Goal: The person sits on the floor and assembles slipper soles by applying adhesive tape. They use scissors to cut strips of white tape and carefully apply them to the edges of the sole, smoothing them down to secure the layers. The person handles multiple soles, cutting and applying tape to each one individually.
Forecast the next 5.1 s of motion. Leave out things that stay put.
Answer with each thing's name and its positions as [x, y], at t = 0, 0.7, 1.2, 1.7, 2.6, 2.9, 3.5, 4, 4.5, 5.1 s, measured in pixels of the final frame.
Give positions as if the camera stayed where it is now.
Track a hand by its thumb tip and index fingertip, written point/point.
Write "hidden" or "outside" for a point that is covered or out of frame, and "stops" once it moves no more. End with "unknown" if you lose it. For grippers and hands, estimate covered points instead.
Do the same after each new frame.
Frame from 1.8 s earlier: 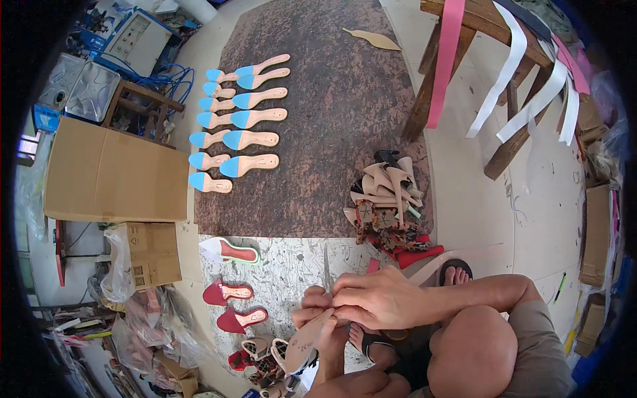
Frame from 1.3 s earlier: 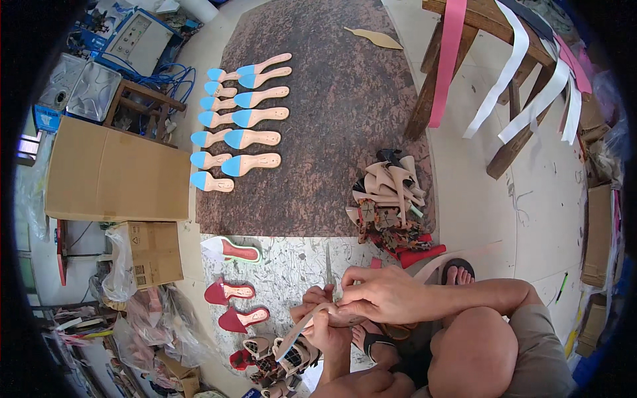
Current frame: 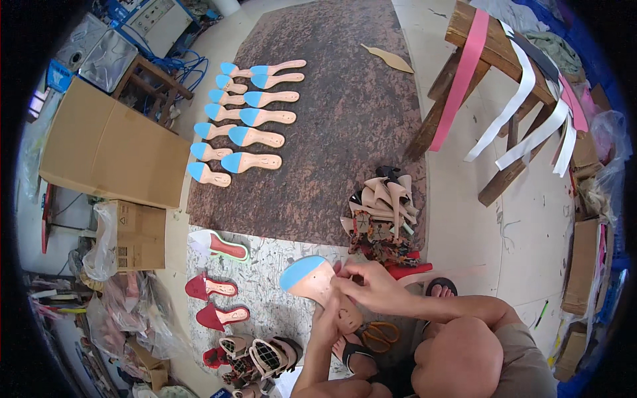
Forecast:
beige slipper sole with blue toe: [320, 290] [263, 286] [261, 282] [300, 273] [339, 268] [365, 310] [341, 318] [343, 315] [335, 310] [331, 304]
beige and white tape strip: [411, 281] [322, 301] [323, 302] [334, 287] hidden hidden [346, 287] [426, 275] [415, 283] [414, 281]
left hand: [318, 292]/[323, 269] [259, 276]/[271, 274] [250, 278]/[270, 272] [304, 270]/[324, 268] [332, 294]/[300, 274] [348, 326]/[346, 312] [330, 305]/[349, 306] [327, 299]/[341, 296] [313, 295]/[330, 283] [333, 298]/[343, 285]
right hand: [334, 283]/[339, 283] [358, 315]/[340, 299] [341, 316]/[331, 299] [336, 282]/[345, 281] [364, 290]/[357, 282] [386, 307]/[395, 295] [369, 290]/[366, 288] [356, 306]/[356, 304] [347, 309]/[349, 303] [346, 305]/[347, 296]

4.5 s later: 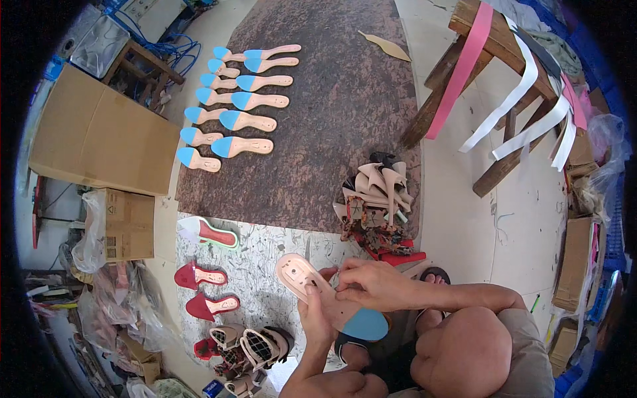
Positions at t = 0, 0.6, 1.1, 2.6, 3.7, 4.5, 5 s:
beige slipper sole with blue toe: [329, 298] [326, 292] [293, 295] [257, 282] [256, 296] [281, 280] [278, 275]
beige and white tape strip: [412, 272] [411, 270] [356, 294] [259, 223] [260, 241] [266, 229] [266, 229]
orange-handled scissors: [365, 329] [365, 329] [365, 329] [374, 318] [335, 289] hidden hidden
left hand: [307, 282]/[324, 270] [328, 286]/[337, 272] [292, 286]/[304, 283] [252, 274]/[258, 271] [254, 288]/[263, 284] [287, 277]/[290, 277] [267, 276]/[279, 270]
right hand: [343, 297]/[344, 291] [342, 294]/[343, 284] [375, 298]/[378, 301] [378, 329]/[380, 312] [336, 302]/[330, 277] [301, 278]/[308, 276] [306, 280]/[307, 273]

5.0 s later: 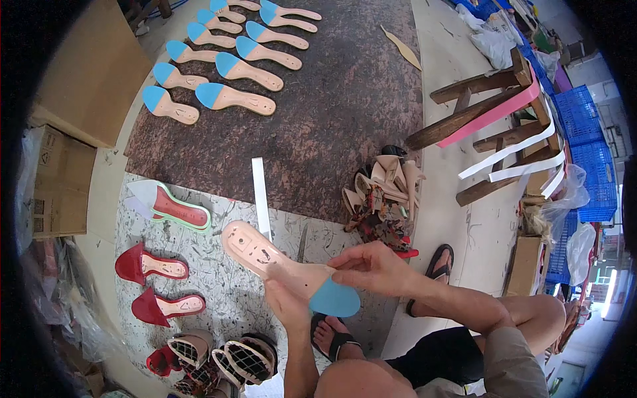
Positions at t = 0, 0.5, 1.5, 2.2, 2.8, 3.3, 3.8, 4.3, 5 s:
beige slipper sole with blue toe: [290, 273] [313, 273] [348, 283] [320, 273] [287, 310] [229, 286] [273, 276] [240, 257] [241, 262]
left hand: [271, 274]/[282, 264] [297, 264]/[315, 277] [354, 279]/[355, 275] [314, 293]/[288, 264] [311, 305]/[303, 291] [194, 247]/[217, 269] [233, 251]/[259, 237] [248, 268]/[229, 244] [237, 265]/[242, 261]
right hand: [338, 278]/[332, 269] [329, 271]/[333, 269] [308, 265]/[312, 239] [341, 205]/[312, 232] [314, 299]/[325, 288] [306, 310]/[294, 288] [288, 279]/[286, 266] [277, 236]/[276, 234] [286, 241]/[287, 236]

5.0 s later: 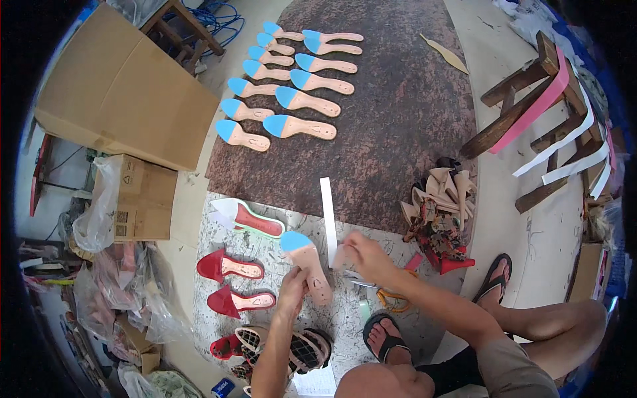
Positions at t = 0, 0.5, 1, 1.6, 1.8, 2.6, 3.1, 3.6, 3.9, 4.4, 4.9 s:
beige slipper sole with blue toe: [300, 126] [300, 126] [295, 124] [323, 301] [330, 311] [334, 315] [337, 320] [325, 321] [325, 333] [322, 322] [338, 306]
beige and white tape strip: [329, 225] [440, 301] [436, 290] [356, 282] [351, 293] [351, 305] [344, 308] [353, 295] [357, 299] [348, 313] [351, 289]
left hand: [306, 270]/[311, 267] [279, 133]/[259, 134] [280, 121]/[274, 118] [314, 277]/[320, 271] [324, 293]/[330, 285] [335, 301]/[345, 291] [343, 308]/[338, 296] [326, 310]/[323, 303] [342, 314]/[319, 302] [327, 316]/[323, 308] [335, 295]/[336, 287]
right hand: [348, 249]/[349, 245] [436, 304]/[430, 294] [437, 288]/[430, 286] [363, 274]/[359, 273] [350, 286]/[344, 283] [340, 296]/[336, 296] [351, 312]/[348, 301] [351, 315]/[347, 308] [356, 322]/[355, 314] [359, 316]/[356, 309] [357, 297]/[363, 294]

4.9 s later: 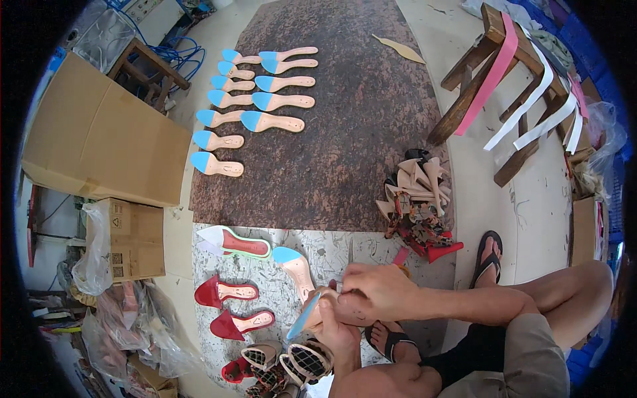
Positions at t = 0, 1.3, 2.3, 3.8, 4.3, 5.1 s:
beige slipper sole with blue toe: [328, 308] [313, 290] [287, 282] [333, 289] [356, 315] [320, 303]
beige and white tape strip: [338, 291] [350, 287] [345, 305] hidden hidden [327, 270]
left hand: [325, 298]/[325, 291] [323, 290]/[333, 281] [274, 279]/[292, 274] [324, 291]/[335, 276] [338, 330]/[334, 320] [306, 293]/[325, 294]
right hand: [345, 296]/[351, 293] [365, 295]/[365, 282] [367, 328]/[356, 304] [371, 292]/[365, 282] [380, 299]/[393, 283] [342, 273]/[341, 274]

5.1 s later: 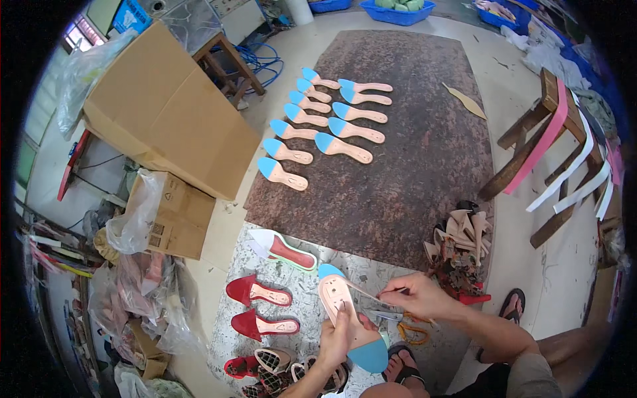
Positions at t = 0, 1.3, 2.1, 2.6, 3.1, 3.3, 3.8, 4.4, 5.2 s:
beige slipper sole with blue toe: [350, 323] [364, 324] [338, 320] [326, 323] [334, 326] [322, 325] [330, 305] [345, 308] [345, 312]
beige and white tape strip: [368, 294] hidden [389, 324] [393, 342] [384, 303] [359, 309] [357, 289] [378, 305] [377, 298]
orange-handled scissors: [401, 322] [401, 322] [401, 322] [401, 322] [401, 322] [404, 317] [411, 332] [404, 338] [400, 283]
left hand: [340, 312]/[357, 317] [351, 308]/[367, 309] [334, 309]/[346, 311] [325, 312]/[335, 314] [326, 318]/[339, 318] [314, 316]/[326, 316] [319, 301]/[328, 289] [327, 299]/[349, 300] [350, 310]/[356, 312]
right hand: [382, 299]/[380, 300] [382, 326]/[385, 323] [410, 324]/[412, 326] [406, 353]/[413, 349] [401, 287]/[406, 289] [418, 325]/[421, 311] [408, 357]/[400, 327] [401, 357]/[399, 328] [382, 316]/[384, 311]

